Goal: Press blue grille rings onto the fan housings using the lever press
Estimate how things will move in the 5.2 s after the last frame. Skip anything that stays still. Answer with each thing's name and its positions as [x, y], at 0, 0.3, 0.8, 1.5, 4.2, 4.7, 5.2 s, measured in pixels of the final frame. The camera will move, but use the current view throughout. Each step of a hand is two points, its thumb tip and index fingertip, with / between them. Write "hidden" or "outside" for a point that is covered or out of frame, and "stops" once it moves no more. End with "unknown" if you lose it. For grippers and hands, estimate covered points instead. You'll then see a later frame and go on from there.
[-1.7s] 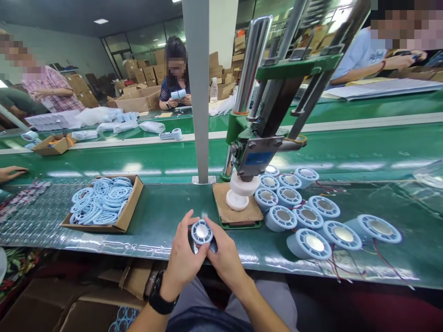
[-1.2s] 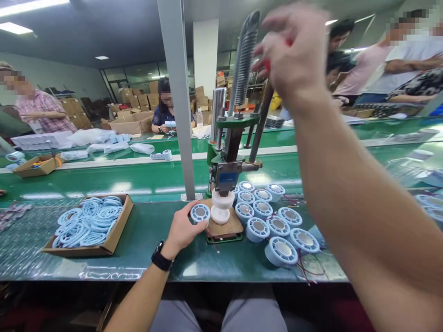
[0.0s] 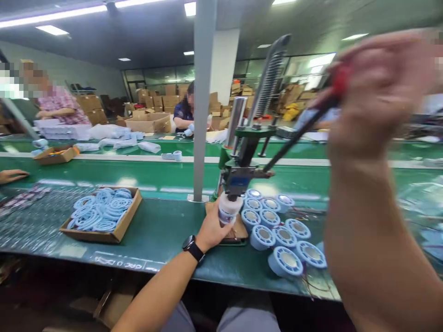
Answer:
blue fan housing with grille ring: [227, 214] [228, 212] [241, 227] [346, 261] hidden hidden hidden
press lever with red knob: [308, 125] [291, 113] [291, 113] [291, 113] hidden hidden hidden
left hand: [235, 223]/[226, 197] [234, 222]/[230, 204] [220, 221]/[223, 199] [212, 215]/[216, 202] unknown
right hand: [331, 56]/[318, 49] [253, 188]/[270, 167] [234, 232]/[248, 216] [334, 262]/[342, 246] [88, 301]/[101, 295] unknown

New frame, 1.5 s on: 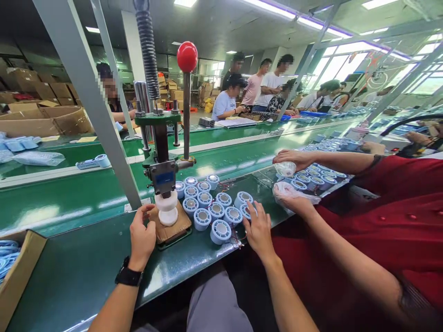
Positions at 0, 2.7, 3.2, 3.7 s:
right hand: [244, 216]/[245, 203] outside unknown

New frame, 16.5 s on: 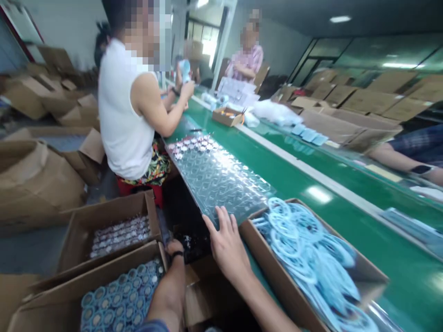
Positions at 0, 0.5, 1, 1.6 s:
right hand: [218, 234]/[204, 216] [216, 282]/[197, 267] unknown

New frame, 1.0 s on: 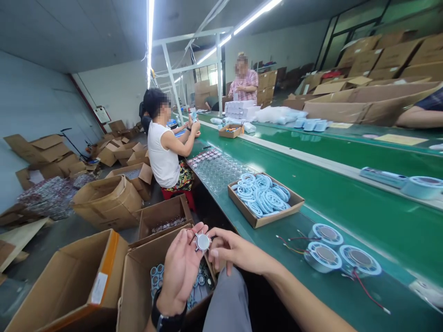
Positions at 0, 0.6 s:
small round silver part: [203, 243] [206, 214]
left hand: [188, 226]/[193, 236] [204, 199]/[205, 209]
right hand: [208, 254]/[205, 245] [214, 239]/[213, 249]

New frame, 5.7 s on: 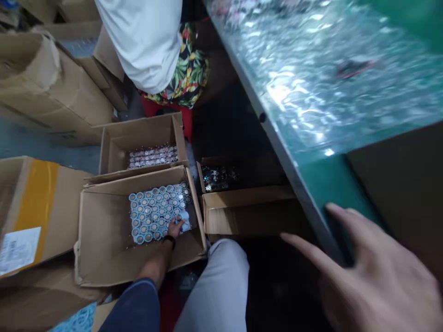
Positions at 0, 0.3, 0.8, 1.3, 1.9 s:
bunch of small blue cylindrical housings: [183, 221] [169, 236] outside hidden hidden
left hand: [184, 218]/[183, 219] [173, 226]/[171, 226] unknown
right hand: [320, 266]/[279, 233] [321, 278]/[282, 239] outside unknown

